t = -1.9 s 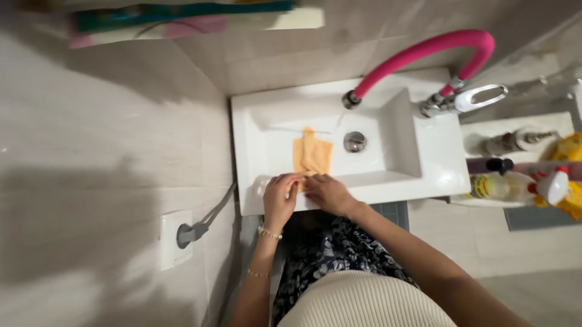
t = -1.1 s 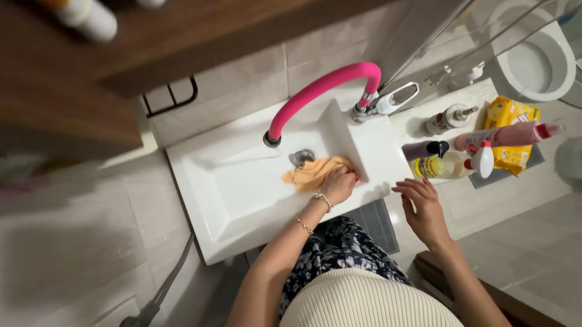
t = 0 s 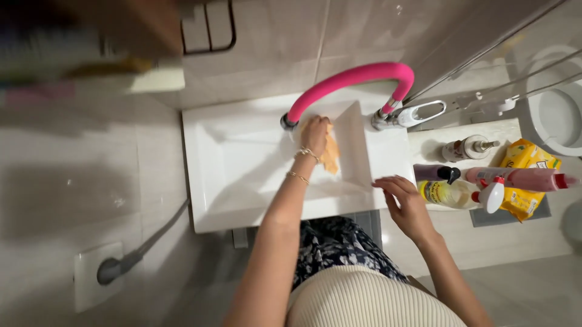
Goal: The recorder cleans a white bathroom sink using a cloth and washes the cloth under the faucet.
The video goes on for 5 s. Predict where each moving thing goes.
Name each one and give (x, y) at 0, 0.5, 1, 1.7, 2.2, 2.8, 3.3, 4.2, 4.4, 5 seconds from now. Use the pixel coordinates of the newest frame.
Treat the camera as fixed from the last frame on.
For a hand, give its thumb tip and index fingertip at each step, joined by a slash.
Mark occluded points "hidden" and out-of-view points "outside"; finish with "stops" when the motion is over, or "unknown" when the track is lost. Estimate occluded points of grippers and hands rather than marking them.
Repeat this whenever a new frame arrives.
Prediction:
orange cleaning cloth: (329, 150) (272, 156) (256, 172) (251, 176) (251, 176) (268, 176) (265, 153) (263, 149) (261, 150) (283, 153)
round chrome drain stopper: (299, 160) (292, 167) (291, 145) (294, 142) (289, 145) (252, 154) (284, 148) (278, 140) (276, 138) (282, 137)
left hand: (322, 134)/(328, 126) (260, 160)/(257, 146) (256, 181)/(241, 160) (287, 130)/(284, 132) (283, 131)/(285, 133) (239, 141)/(250, 135) (278, 133)/(283, 131) (274, 132)/(280, 126) (268, 131)/(276, 123) (273, 127)/(282, 122)
right hand: (384, 191)/(371, 185) (304, 177)/(295, 154) (293, 135)/(287, 136) (298, 139)/(291, 132) (290, 131)/(287, 136) (279, 175)/(281, 168) (292, 130)/(295, 130) (279, 139)/(281, 133) (285, 151)/(285, 144) (285, 150)/(288, 139)

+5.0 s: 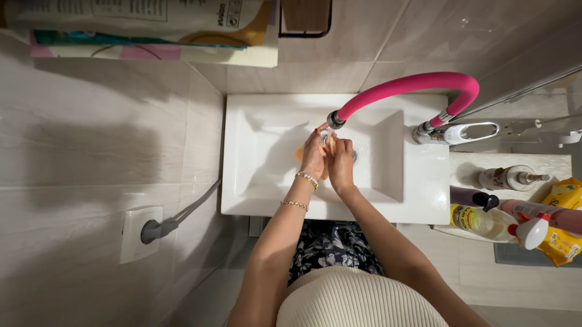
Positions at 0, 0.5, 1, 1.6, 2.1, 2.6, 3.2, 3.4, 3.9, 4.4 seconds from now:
orange cleaning cloth: (326, 154) (322, 159) (325, 161) (336, 165) (330, 166) (327, 165) stops
right hand: (325, 151)/(331, 141) (320, 148)/(316, 137) (318, 166)/(321, 155) (341, 157)/(343, 145) (336, 156)/(332, 147) (333, 153)/(327, 147) (323, 149)/(325, 147) (330, 161)/(329, 156) (303, 200)/(304, 199) (316, 188)/(312, 182)

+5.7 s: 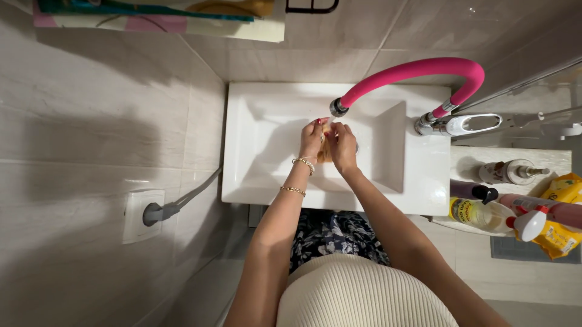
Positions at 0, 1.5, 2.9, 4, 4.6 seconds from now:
orange cleaning cloth: (326, 147) (301, 162) (348, 128) (352, 121) (369, 117)
round chrome drain stopper: (322, 137) (278, 144) (269, 151) stops
left hand: (319, 119)/(328, 119) (276, 134)/(273, 127) (331, 120)/(330, 112) (336, 130)/(329, 133) (335, 129)/(330, 117)
right hand: (326, 132)/(331, 130) (336, 100)/(322, 101) (363, 99)/(360, 108) (373, 91)/(369, 88) (412, 87)/(414, 83)

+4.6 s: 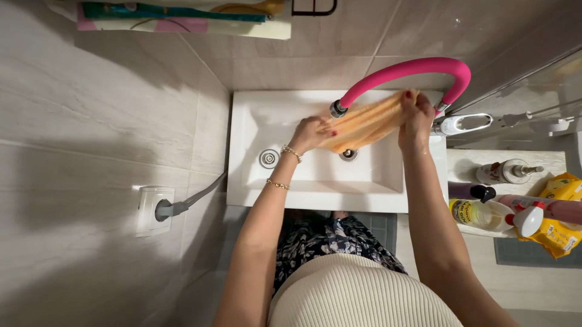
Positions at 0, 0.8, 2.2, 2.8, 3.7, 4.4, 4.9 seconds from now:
orange cleaning cloth: (366, 124) (365, 120) (303, 125) (276, 133) (331, 129) (327, 120) (331, 132)
left hand: (334, 135)/(329, 124) (325, 140)/(320, 135) (291, 110)/(297, 113) (275, 114)/(262, 111) (331, 112)/(326, 105) (324, 113)/(326, 113) (339, 121)/(331, 112)
right hand: (407, 94)/(409, 90) (417, 82)/(415, 82) (311, 107)/(303, 109) (314, 136)/(306, 136) (345, 114)/(342, 117) (332, 108)/(331, 104) (329, 139)/(322, 128)

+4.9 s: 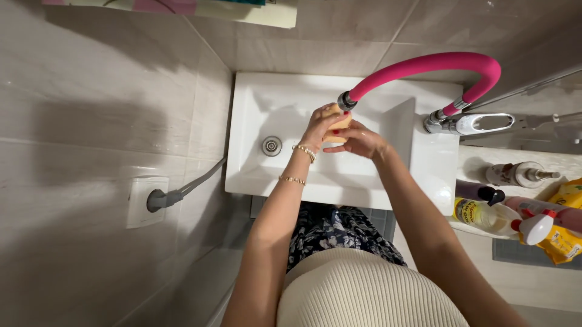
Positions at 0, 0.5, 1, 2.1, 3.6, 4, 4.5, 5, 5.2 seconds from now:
orange cleaning cloth: (337, 125) (308, 137) (303, 146) (332, 122) (318, 117) (325, 124) (335, 112) (361, 113) (357, 116)
left hand: (347, 114)/(340, 104) (313, 109)/(310, 119) (298, 118)/(304, 136) (331, 111)/(328, 107) (327, 89)/(320, 89) (317, 119)/(312, 108) (309, 78)/(311, 89) (314, 107)/(314, 105) (338, 93)/(338, 85)
right hand: (335, 133)/(328, 120) (300, 151)/(301, 145) (295, 160)/(303, 153) (346, 119)/(345, 111) (342, 121)/(344, 97) (354, 104)/(349, 110) (350, 119)/(358, 121) (390, 85)/(393, 83) (379, 107)/(377, 88)

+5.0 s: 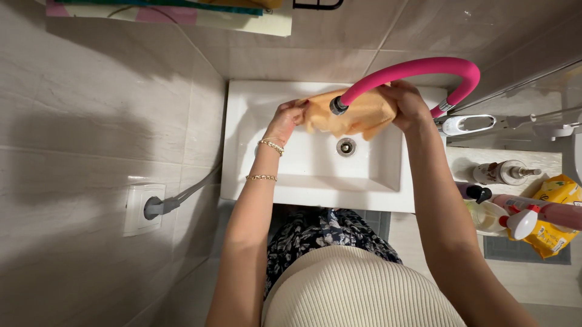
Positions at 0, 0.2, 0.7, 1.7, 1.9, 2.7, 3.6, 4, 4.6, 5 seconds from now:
orange cleaning cloth: (352, 114) (348, 116) (331, 119) (321, 122) (323, 125) (259, 115) (284, 128) (296, 134) (288, 124) (273, 118)
left hand: (306, 108)/(306, 107) (329, 94)/(329, 86) (321, 133)/(316, 129) (321, 105)/(317, 104) (329, 115)/(324, 103) (265, 78)/(265, 88) (274, 94)/(284, 116) (288, 134)/(289, 115) (266, 113)/(265, 111) (252, 100)/(255, 95)
right hand: (379, 85)/(382, 83) (369, 107)/(366, 88) (359, 93)/(353, 92) (338, 115)/(340, 110) (329, 112)/(318, 117) (251, 124)/(251, 112) (263, 148)/(274, 133) (308, 136)/(305, 121) (313, 116)/(305, 110) (289, 113)/(283, 103)

